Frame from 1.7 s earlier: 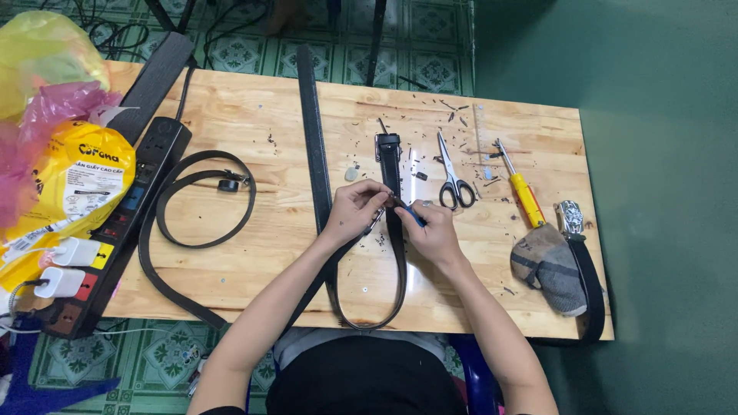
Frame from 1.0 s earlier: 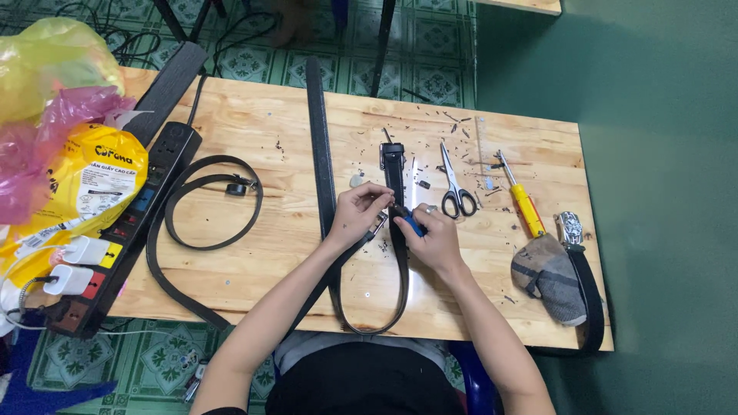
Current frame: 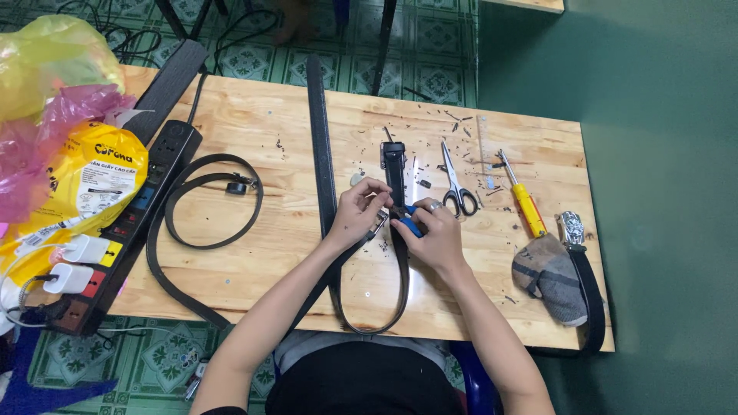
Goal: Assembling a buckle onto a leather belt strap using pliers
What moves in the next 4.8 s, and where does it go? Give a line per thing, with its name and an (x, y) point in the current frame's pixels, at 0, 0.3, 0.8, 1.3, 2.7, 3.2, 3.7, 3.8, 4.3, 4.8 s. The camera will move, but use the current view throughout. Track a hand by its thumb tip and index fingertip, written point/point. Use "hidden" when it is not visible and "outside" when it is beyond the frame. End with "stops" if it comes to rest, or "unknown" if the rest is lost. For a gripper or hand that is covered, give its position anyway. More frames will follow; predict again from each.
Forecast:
left hand: (387, 193)/(390, 190) (390, 192)/(394, 192) (387, 192)/(391, 194) (384, 189)/(390, 189) (394, 205)/(395, 196) (395, 203)/(396, 197) (394, 198)/(397, 200) (393, 196)/(396, 201) (393, 202)/(396, 202) (401, 205)/(396, 202)

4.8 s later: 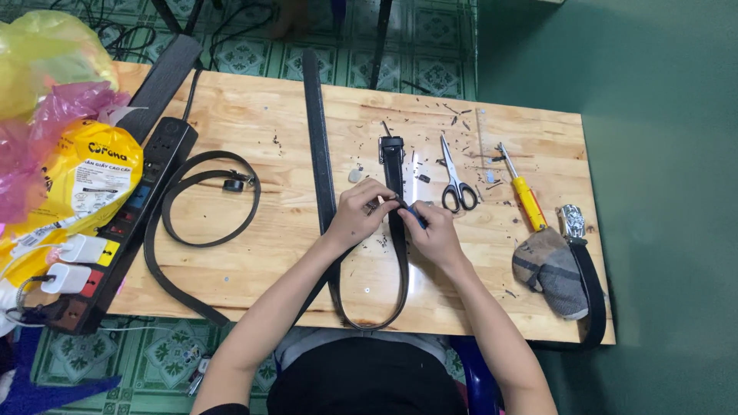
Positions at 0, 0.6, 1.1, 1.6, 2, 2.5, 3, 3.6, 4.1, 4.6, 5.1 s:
small dark belt keeper loop: (395, 201) (394, 203) (392, 204) (374, 175) (384, 182) (395, 199) (379, 185) (377, 183) (376, 179) (377, 182) (379, 187)
left hand: (400, 200)/(395, 197) (393, 196)/(394, 201) (390, 198)/(392, 208) (369, 174)/(376, 171) (384, 186)/(383, 175) (393, 201)/(394, 189) (380, 188)/(380, 180) (377, 185)/(378, 179) (373, 183)/(375, 177) (374, 186)/(378, 178) (379, 189)/(378, 182)

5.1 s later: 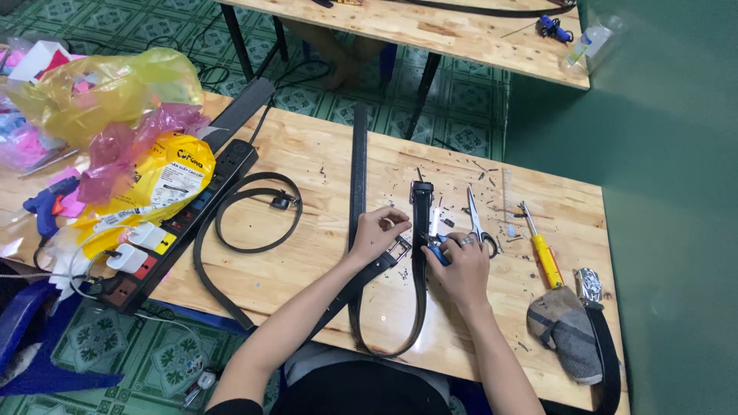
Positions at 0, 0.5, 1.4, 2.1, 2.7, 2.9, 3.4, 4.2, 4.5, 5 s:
blue-handled pliers: (436, 248) (441, 242) (436, 242) (437, 244) (449, 242) (446, 243) (448, 244) (445, 246) (444, 248) (454, 238)
right hand: (427, 248)/(442, 252) (429, 243)/(447, 249) (424, 245)/(441, 249) (425, 244)/(441, 248) (440, 248)/(457, 248) (455, 245)/(464, 238) unknown

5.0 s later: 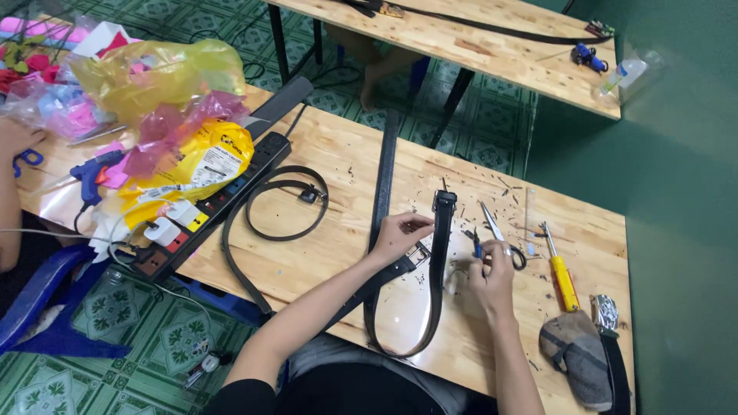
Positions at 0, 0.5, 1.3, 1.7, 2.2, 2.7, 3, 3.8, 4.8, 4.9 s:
blue-handled pliers: (477, 249) (467, 254) (462, 258) (460, 256) stops
small dark belt keeper loop: (432, 226) (443, 236) (445, 242) (446, 242) (446, 241) (447, 241) (447, 241) (445, 239) (442, 233) (442, 233)
left hand: (434, 229)/(433, 221) (443, 238)/(442, 230) (443, 243)/(443, 233) (443, 242)/(443, 234) (445, 242)/(445, 233) (444, 242)/(445, 232) (445, 242)/(445, 232) (445, 241)/(445, 233) (440, 233)/(442, 229) (441, 233)/(443, 229)
right hand: (476, 261)/(482, 257) (456, 256)/(467, 258) (451, 258)/(463, 255) (450, 256)/(460, 237) (451, 256)/(459, 237) (450, 256)/(457, 239) (450, 256)/(457, 238) (447, 258)/(451, 244) stops

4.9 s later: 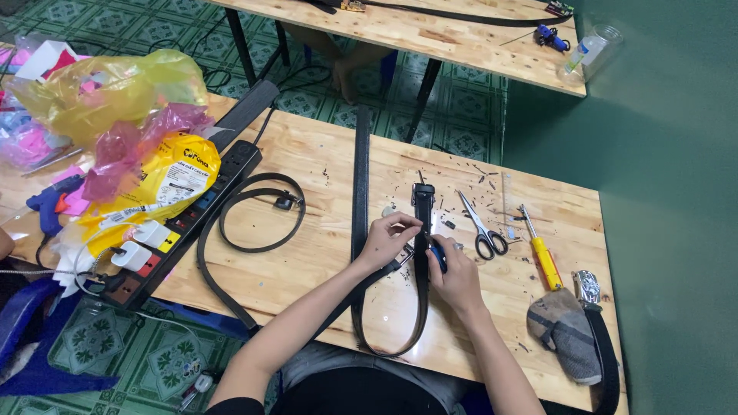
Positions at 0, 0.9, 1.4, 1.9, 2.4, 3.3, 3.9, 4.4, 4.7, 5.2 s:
right hand: (427, 251)/(431, 237) (426, 250)/(439, 255) (431, 245)/(443, 248) (428, 246)/(440, 247) (433, 246)/(445, 248) (431, 246)/(443, 247) (428, 246)/(441, 248) stops

